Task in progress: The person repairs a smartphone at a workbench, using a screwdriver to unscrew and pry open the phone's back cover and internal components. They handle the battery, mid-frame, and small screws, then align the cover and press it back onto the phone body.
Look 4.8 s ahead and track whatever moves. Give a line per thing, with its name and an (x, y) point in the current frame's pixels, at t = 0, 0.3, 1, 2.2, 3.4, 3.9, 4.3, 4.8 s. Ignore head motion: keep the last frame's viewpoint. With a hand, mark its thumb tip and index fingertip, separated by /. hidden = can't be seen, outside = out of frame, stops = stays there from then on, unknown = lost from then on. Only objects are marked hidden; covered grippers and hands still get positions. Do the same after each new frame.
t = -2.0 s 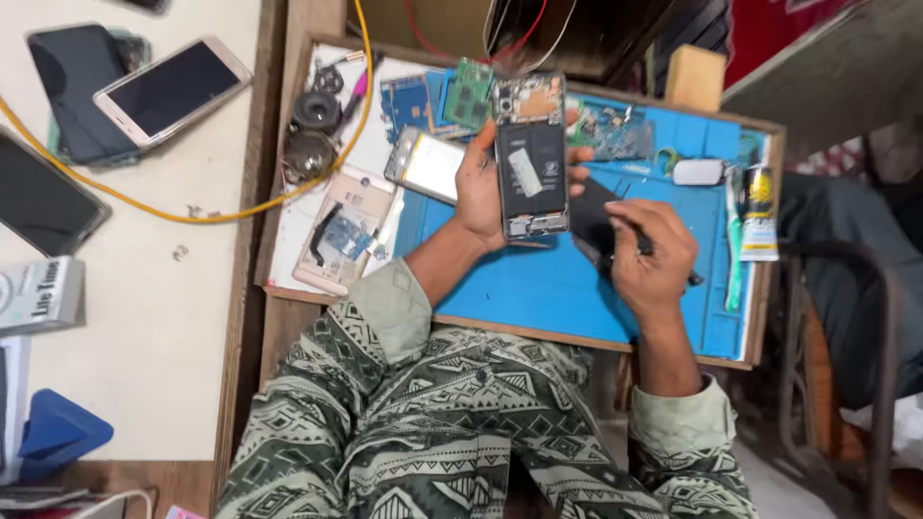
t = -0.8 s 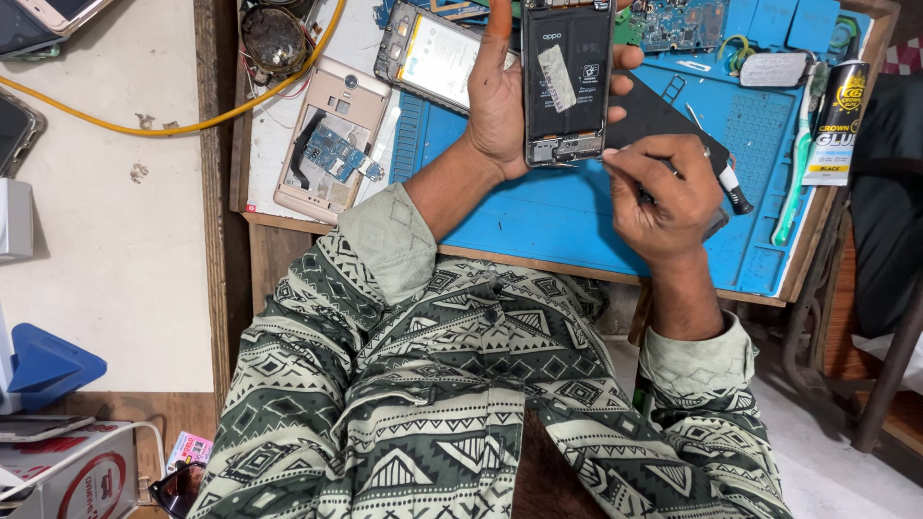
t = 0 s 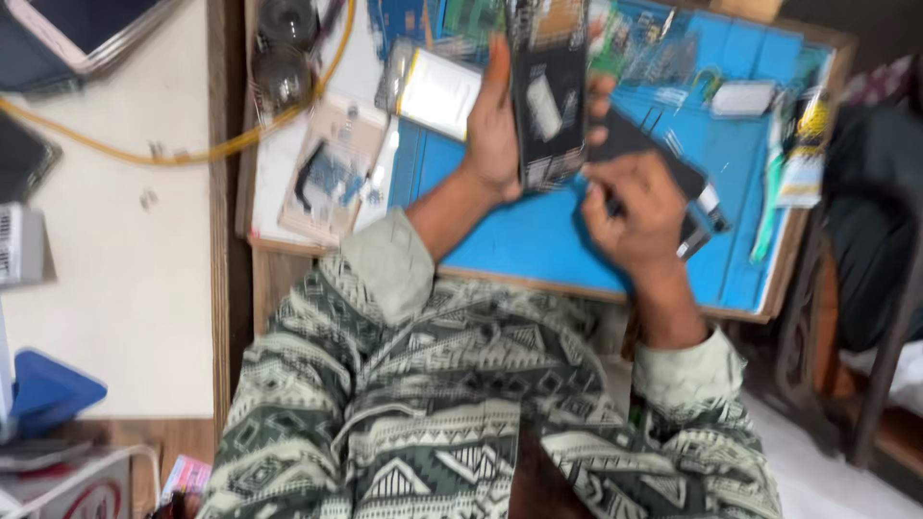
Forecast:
opened black Oppo smartphone: (549, 89) (546, 85) (528, 70) (512, 59) (536, 90) (540, 92) (546, 94) (561, 106)
rose-gold precision screwdriver: (571, 190) (571, 190) (571, 190) (664, 181) (639, 164) (643, 172) (659, 187) (598, 181)
small black and silver cover plate: (567, 163) (560, 157) (553, 142) (548, 132) (560, 161) (562, 162) (563, 165) (559, 176)
left hand: (486, 49)/(588, 35) (498, 36)/(590, 24) (468, 24)/(563, 1) (432, 21)/(544, 26) (461, 48)/(568, 62) (463, 47)/(570, 63) (478, 55)/(580, 64) (519, 64)/(595, 74)
right hand: (595, 179)/(593, 170) (576, 173)/(585, 162) (576, 193)/(581, 183) (624, 171)/(639, 163) (615, 167)/(691, 167) (618, 173)/(698, 175) (638, 174)/(654, 159) (552, 190)/(574, 166)

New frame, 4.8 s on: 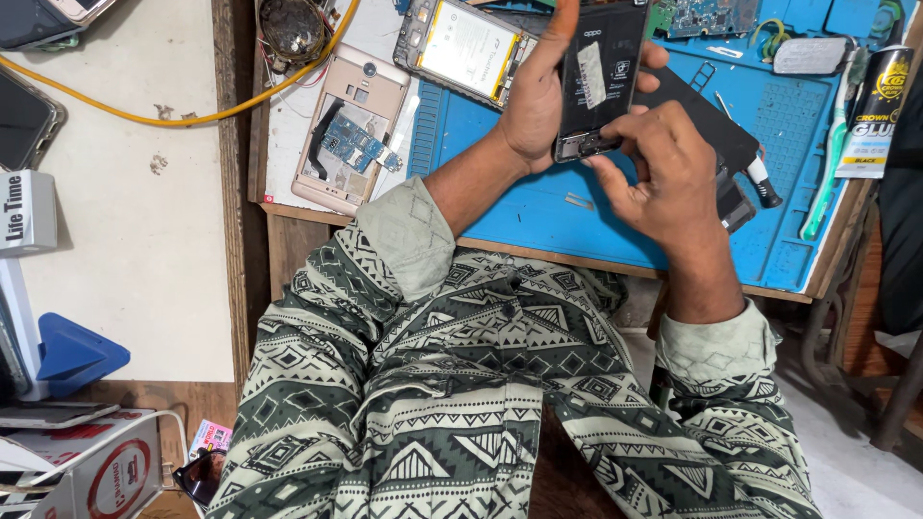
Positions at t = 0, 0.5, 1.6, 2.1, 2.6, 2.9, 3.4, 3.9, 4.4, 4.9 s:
opened black Oppo smartphone: (601, 63) (612, 81) (595, 69) (591, 68) (610, 88) (614, 89) (618, 88) (614, 82) stops
rose-gold precision screwdriver: (642, 150) (633, 154) (646, 152) (643, 160) (648, 156) (649, 148) (659, 145) (675, 149) (691, 147) (690, 155)
small black and silver cover plate: (594, 143) (590, 156) (595, 142) (592, 140) (594, 157) (598, 154) (606, 157) stops
left hand: (557, 14)/(643, 25) (588, 41)/(654, 65) (552, 14)/(633, 35) (544, 16)/(629, 33) (580, 45)/(647, 76) (579, 53)/(648, 72) (581, 55)/(655, 79) (568, 38)/(648, 60) (569, 34)/(646, 65) (572, 25)/(648, 51)
right hand: (586, 158)/(612, 131) (577, 171)/(609, 146) (587, 152)/(622, 120) (592, 148)/(621, 127) (611, 149)/(626, 142) (620, 139)/(634, 144) (633, 136)/(643, 148) (630, 134)/(643, 145) (631, 136)/(639, 132) (633, 139)/(635, 135)

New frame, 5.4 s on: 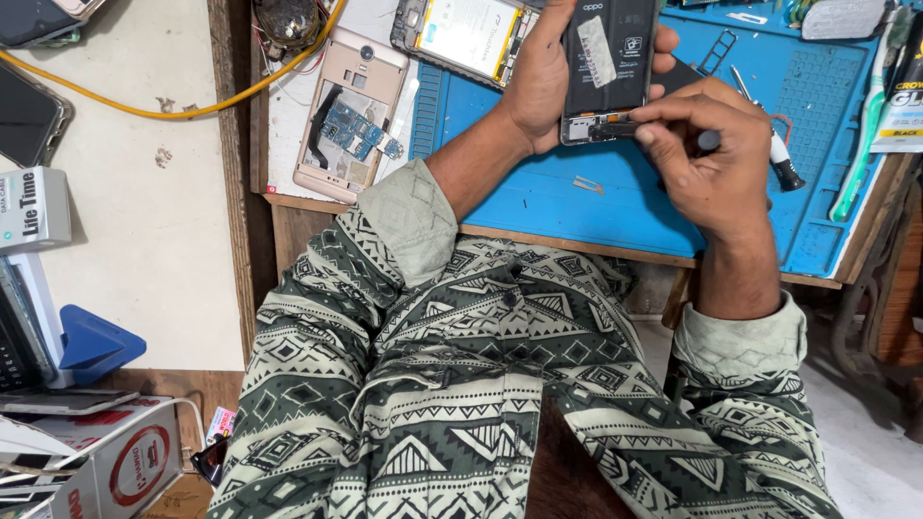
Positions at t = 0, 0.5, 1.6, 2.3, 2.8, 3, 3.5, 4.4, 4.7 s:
opened black Oppo smartphone: (611, 45) (603, 34) (594, 21) (576, 21) (592, 20) (596, 18) (608, 27) (624, 93) (606, 89)
rose-gold precision screwdriver: (702, 143) (695, 162) (709, 169) (777, 134) (722, 142) (726, 140) (688, 161) hidden hidden
small black and silver cover plate: (616, 130) (626, 153) (649, 146) (729, 82) (678, 132) (669, 134) hidden hidden hidden
left hand: outside/(653, 11) outside outside outside outside outside outside (594, 24)/(673, 66) (577, 18)/(647, 52)
right hand: (638, 126)/(643, 120) (645, 145)/(647, 142) (664, 130)/(669, 140) (735, 101)/(740, 82) (709, 124)/(692, 117) (709, 118)/(697, 112) (654, 113)/(661, 101) (679, 79)/(696, 49) (660, 89)/(675, 45)

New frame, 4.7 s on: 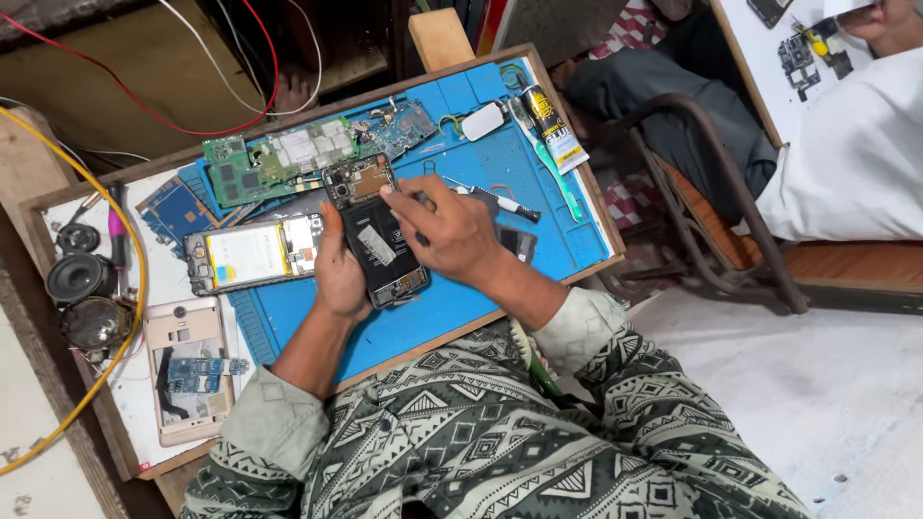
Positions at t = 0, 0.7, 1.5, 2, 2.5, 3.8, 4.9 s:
opened black Oppo smartphone: (376, 231) (364, 213) (344, 179) (344, 174) (350, 174) (343, 196) (327, 201)
rose-gold precision screwdriver: hidden hidden (440, 228) (437, 226) (439, 223) hidden (468, 223)
left hand: (323, 205)/(388, 195) (296, 192)/(374, 162) (272, 165)/(348, 124) (275, 162)/(347, 121) (280, 158)/(351, 117) (270, 185)/(341, 142) (246, 209)/(330, 142)
right hand: (403, 215)/(385, 191) (402, 208)/(390, 183) (402, 218)/(395, 209) (400, 220)/(398, 211) (403, 219)/(400, 209) (405, 234)/(395, 225) (421, 217)/(418, 208)

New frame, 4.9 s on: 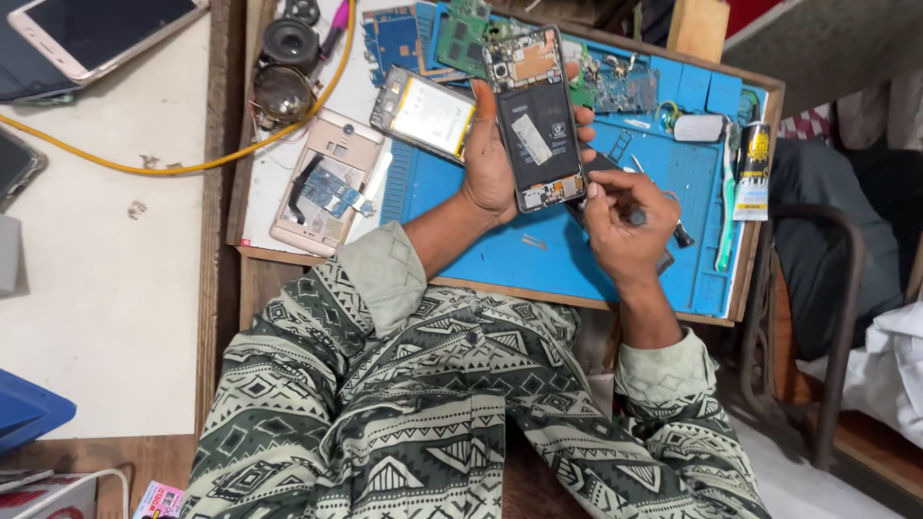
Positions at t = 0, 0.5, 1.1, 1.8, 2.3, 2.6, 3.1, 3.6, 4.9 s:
opened black Oppo smartphone: (535, 120) (536, 121) (535, 125) (537, 122) (524, 113) (528, 118) (528, 119) (511, 102) (501, 95)
rose-gold precision screwdriver: (633, 216) (641, 218) (641, 220) (648, 219) (623, 202) (610, 202) (638, 197) (559, 195) (549, 194)
left hand: (471, 83)/(572, 68) (466, 94)/(575, 69) (467, 96)/(576, 75) (470, 90)/(570, 73) (465, 83)/(552, 60) (470, 87)/(553, 61) (468, 88)/(554, 77) (445, 63)/(532, 77) (434, 68)/(531, 35)
right hand: (593, 185)/(597, 175) (599, 189)/(600, 184) (604, 191)/(605, 186) (700, 209)/(650, 190) (611, 196)/(619, 190) (596, 197)/(606, 185) (626, 192)/(629, 188) (552, 214)/(574, 196) (569, 170)/(573, 150)

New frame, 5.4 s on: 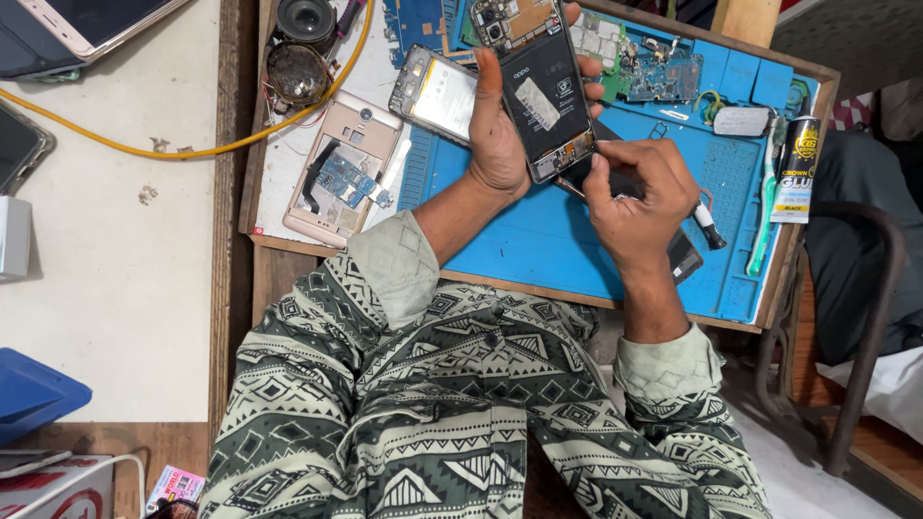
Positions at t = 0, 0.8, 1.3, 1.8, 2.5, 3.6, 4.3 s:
tiny thin metal clip: hidden (603, 146) (606, 148) (607, 151) (606, 153) (608, 163) (607, 166)
left hand: (472, 57)/(567, 19) (483, 60)/(573, 33) (483, 60)/(582, 53) (480, 60)/(586, 68) (475, 61)/(587, 70) (468, 76)/(592, 39) (467, 77)/(594, 41)
right hand: (600, 154)/(608, 146) (611, 152)/(615, 145) (612, 153)/(618, 148) (614, 154)/(622, 148) (616, 159)/(622, 152) (614, 170)/(622, 165) (615, 174)/(621, 168)

